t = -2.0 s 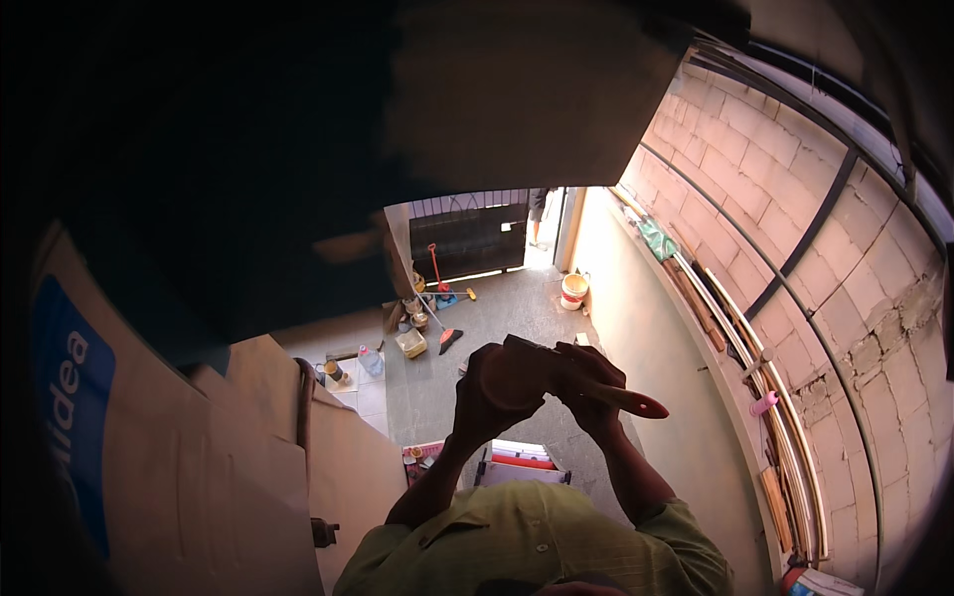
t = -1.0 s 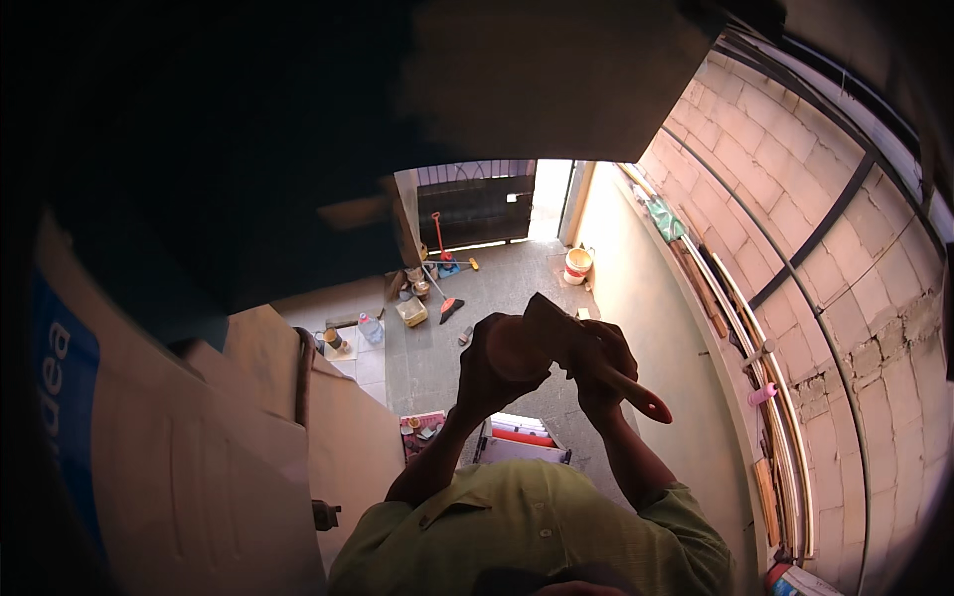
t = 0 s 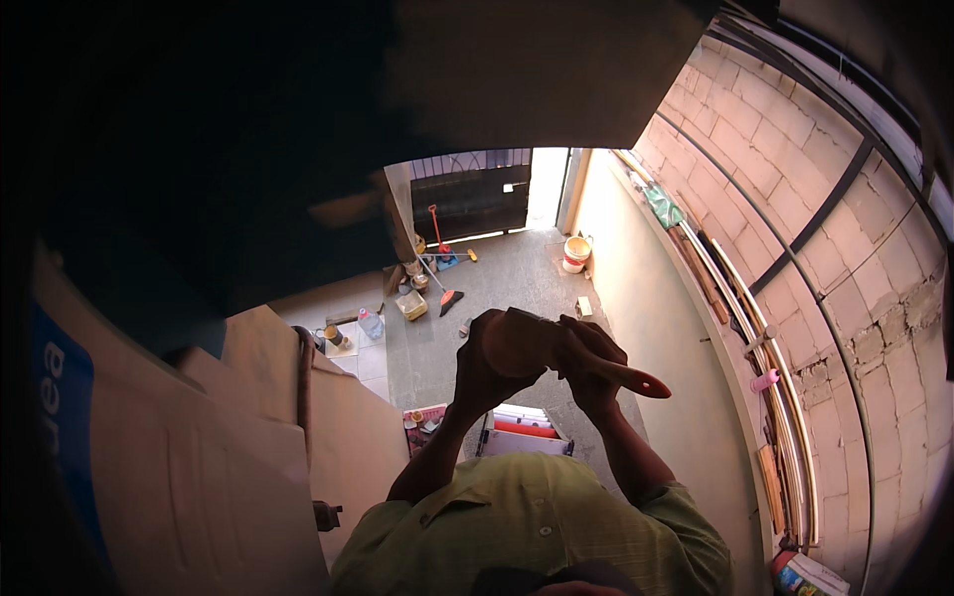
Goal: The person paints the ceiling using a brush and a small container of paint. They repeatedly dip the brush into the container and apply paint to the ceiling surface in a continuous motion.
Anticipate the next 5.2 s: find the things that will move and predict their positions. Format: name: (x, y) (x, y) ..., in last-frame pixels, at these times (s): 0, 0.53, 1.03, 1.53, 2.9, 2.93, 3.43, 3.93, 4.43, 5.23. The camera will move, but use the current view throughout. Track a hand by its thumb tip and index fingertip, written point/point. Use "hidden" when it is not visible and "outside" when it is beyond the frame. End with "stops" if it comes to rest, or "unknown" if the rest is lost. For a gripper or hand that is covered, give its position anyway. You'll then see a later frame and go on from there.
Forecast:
wide paintbrush with red handle: (578, 355) (578, 354) (588, 320) (567, 241) (704, 34) (701, 33) outside (719, 45) outside (684, 11)
small round paint container: (514, 344) (511, 346) (507, 341) (496, 303) (454, 292) (452, 294) (437, 310) (459, 304) (441, 311) (455, 305)
left hand: (541, 369)/(501, 313) (540, 370)/(498, 314) (537, 366)/(493, 308) (530, 325)/(482, 272) (488, 311)/(444, 267) (487, 312)/(442, 268) (473, 328)/(424, 285) (490, 322)/(447, 279) (473, 328)/(428, 287) (485, 327)/(442, 285)
right hand: (562, 342)/(576, 316) (566, 342)/(577, 314) (589, 316)/(582, 292) (574, 232)/(561, 213) (697, 22)/(694, 18) (695, 23)/(691, 20) outside (707, 31)/(705, 29) outside outside

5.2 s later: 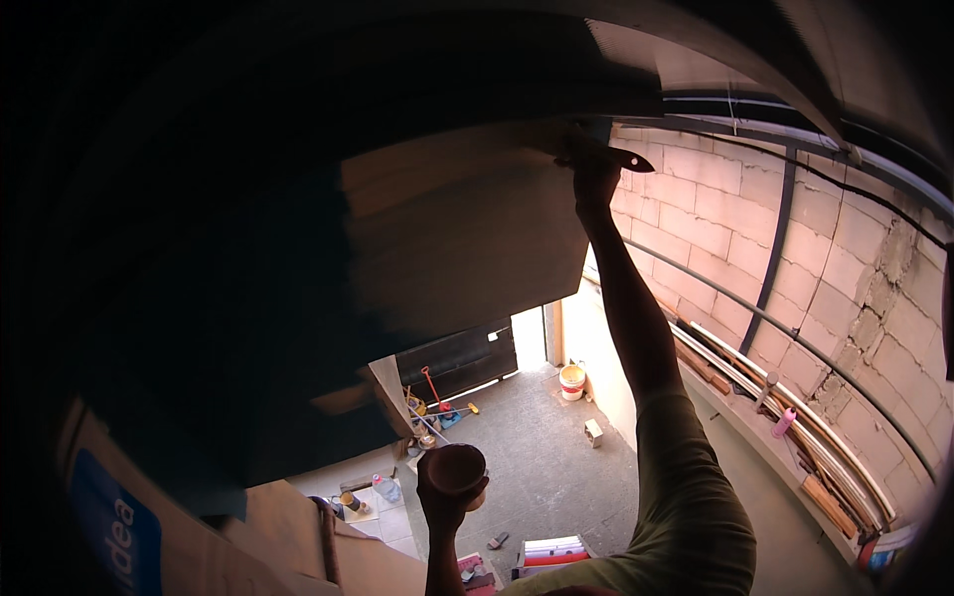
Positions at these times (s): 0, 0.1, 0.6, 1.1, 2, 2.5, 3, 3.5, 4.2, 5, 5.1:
wide paintbrush with red handle: (587, 149) (608, 153) (484, 183) (447, 187) (408, 215) (620, 181) (515, 206) (403, 195) (569, 193) (611, 178) (646, 174)
small round paint container: (456, 471) (459, 472) (461, 477) (443, 486) (453, 483) (457, 478) (455, 489) (437, 497) (465, 485) (450, 491) (451, 491)
left hand: (485, 484)/(441, 455) (487, 484)/(444, 456) (491, 488)/(447, 460) (475, 495)/(432, 467) (484, 496)/(440, 467) (488, 490)/(444, 463) (485, 499)/(441, 472) (469, 505)/(426, 480) (495, 497)/(450, 469) (480, 502)/(436, 477) (484, 499)/(440, 475)
right hand: (567, 143)/(566, 132) (589, 146)/(588, 138) (473, 181)/(472, 170) (439, 184)/(437, 178) (387, 220)/(390, 208) (608, 177)/(606, 173) (500, 205)/(503, 202) (383, 195)/(386, 193) (562, 189)/(559, 183) (593, 175)/(593, 170) (642, 168)/(641, 168)

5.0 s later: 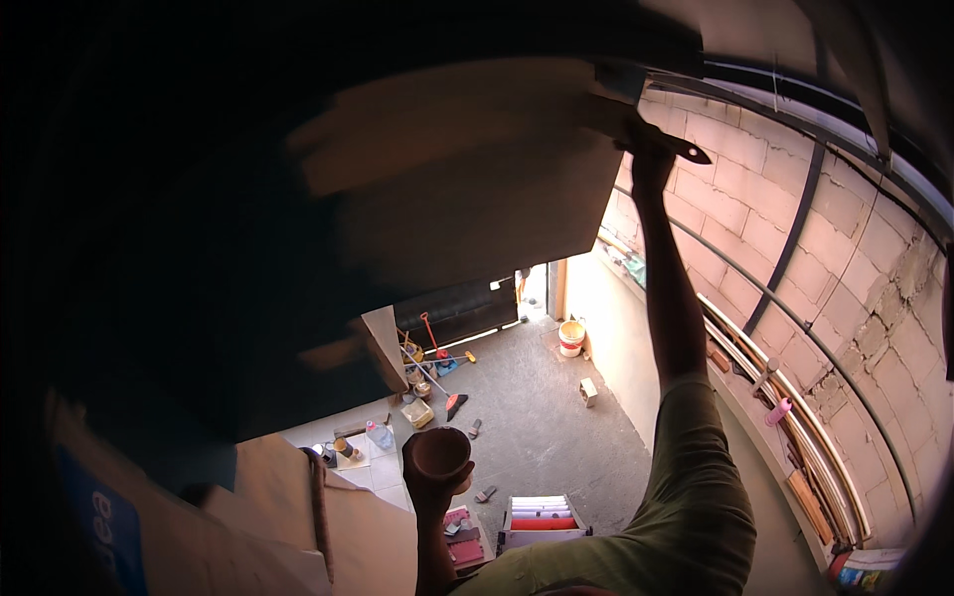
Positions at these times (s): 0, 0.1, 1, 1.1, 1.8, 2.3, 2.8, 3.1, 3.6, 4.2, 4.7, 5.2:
wide paintbrush with red handle: (641, 133) (678, 134) (431, 181) (524, 172) (437, 176) (543, 135) (647, 160) (396, 204) (571, 167) (625, 303) (572, 454) (561, 475)
small round paint container: (441, 454) (443, 455) (429, 464) (431, 465) (445, 461) (436, 464) (468, 453) (449, 468) (458, 466) (484, 453) (494, 477) (518, 495)
left hand: (472, 468)/(428, 438) (476, 465)/(433, 436) (462, 475)/(419, 447) (465, 474)/(422, 444) (477, 473)/(433, 440) (470, 476)/(427, 445) (498, 470)/(452, 434) (484, 482)/(439, 449) (493, 481)/(448, 445) (517, 471)/(466, 433) (532, 488)/(481, 447) (552, 511)/(508, 466)
right hand: (622, 126)/(621, 121) (676, 127)/(674, 126) (420, 184)/(419, 174) (515, 167)/(515, 162) (420, 178)/(428, 173) (526, 127)/(526, 131) (630, 152)/(629, 156) (368, 210)/(372, 198) (555, 163)/(559, 163) (620, 296)/(620, 293) (555, 460)/(558, 425) (539, 490)/(535, 471)

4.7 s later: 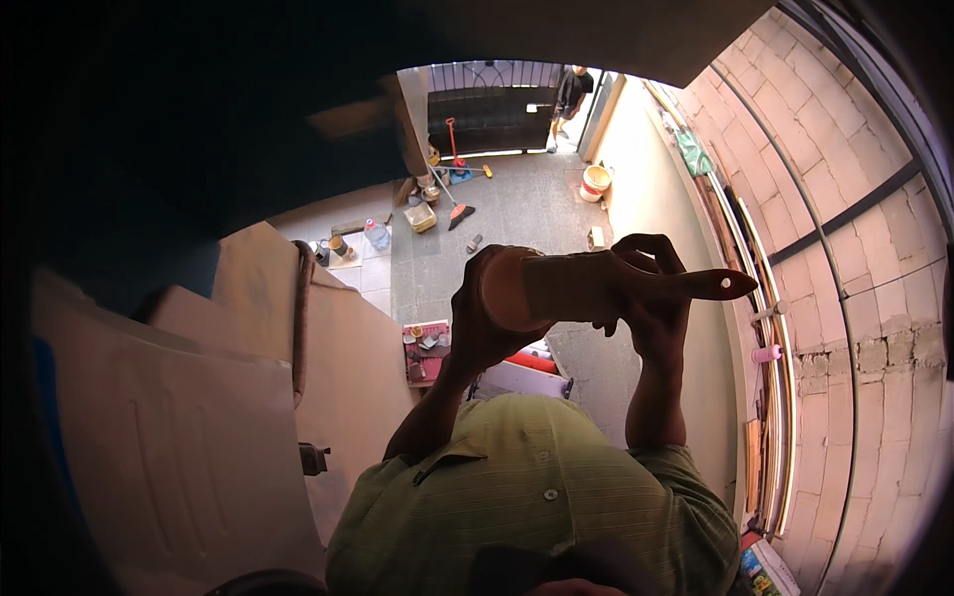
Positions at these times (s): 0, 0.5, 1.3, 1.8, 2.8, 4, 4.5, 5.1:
wide paintbrush with red handle: (629, 288) (603, 310) (621, 317) (614, 317) (620, 322) (628, 319) (615, 313) (610, 312)
small round paint container: (516, 291) (537, 321) (528, 304) (532, 295) (534, 287) (537, 276) stops
left hand: (555, 316)/(511, 248) (569, 352)/(537, 280) (562, 334)/(527, 268) (564, 323)/(529, 257) (559, 319)/(523, 247) (566, 312)/(527, 237) stops
right hand: (607, 288)/(620, 245) (571, 321)/(574, 295) (583, 318)/(605, 273) (581, 315)/(616, 266) (585, 318)/(615, 273) (596, 308)/(624, 282) (594, 301)/(614, 275) (596, 299)/(615, 278)

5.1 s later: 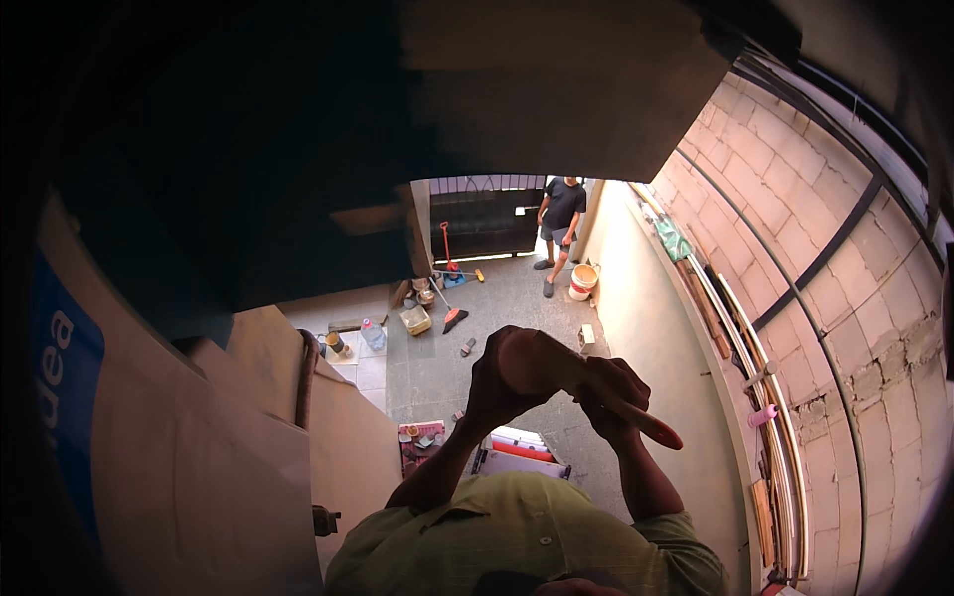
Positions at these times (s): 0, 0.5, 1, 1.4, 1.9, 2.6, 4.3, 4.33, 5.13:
wide paintbrush with red handle: (599, 387) (614, 384) (607, 384) (608, 381) (593, 380) (588, 255) (471, 109) (479, 107) (586, 137)
small round paint container: (531, 362) (528, 362) (527, 357) (522, 356) (519, 357) (505, 307) (444, 333) (444, 330) (459, 338)
left hand: (556, 389)/(520, 328) (556, 388)/(521, 329) (553, 384)/(516, 326) (549, 383)/(512, 326) (548, 382)/(511, 324) (536, 333)/(493, 280) (477, 350)/(438, 308) (477, 348)/(439, 306) (493, 355)/(451, 314)
right hand: (586, 378)/(602, 358) (590, 376)/(610, 353) (579, 379)/(598, 356) (576, 377)/(597, 352) (579, 375)/(599, 346) (583, 245)/(582, 219) (454, 100)/(465, 86) (463, 98)/(473, 86) (575, 128)/(579, 122)

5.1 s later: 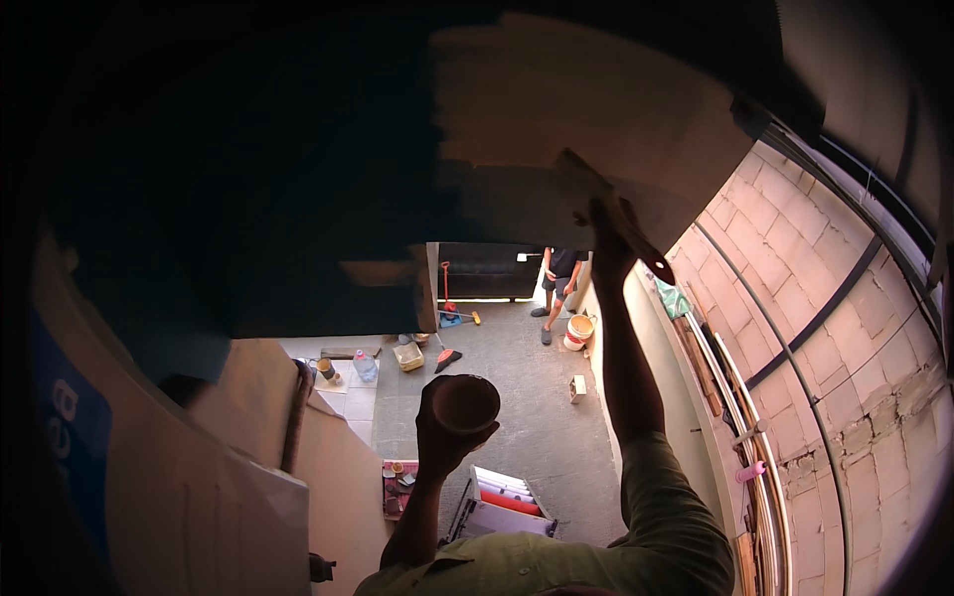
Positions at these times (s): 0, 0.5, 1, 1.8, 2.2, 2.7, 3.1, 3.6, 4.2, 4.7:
wide paintbrush with red handle: (611, 215) (643, 217) (664, 235) (720, 275) (588, 243) (661, 233) (704, 265) (467, 225) (714, 300) (460, 250)
small round paint container: (465, 405) (446, 407) (459, 404) (468, 404) (461, 418) (454, 413) (486, 415) (442, 433) (481, 426) (448, 438)
left hand: (498, 425)/(459, 381) (479, 428)/(439, 384) (487, 423)/(451, 380) (498, 427)/(462, 380) (490, 441)/(453, 396) (481, 439)/(444, 392) (511, 439)/(478, 392) (475, 451)/(439, 409) (510, 449)/(472, 401) (481, 459)/(443, 418)
right hand: (602, 205)/(605, 198) (628, 208)/(631, 203) (652, 228)/(655, 224) (714, 263)/(713, 258) (566, 238)/(576, 226) (647, 224)/(649, 215) (695, 251)/(692, 246) (449, 212)/(455, 194) (711, 287)/(713, 284) (439, 238)/(446, 227)

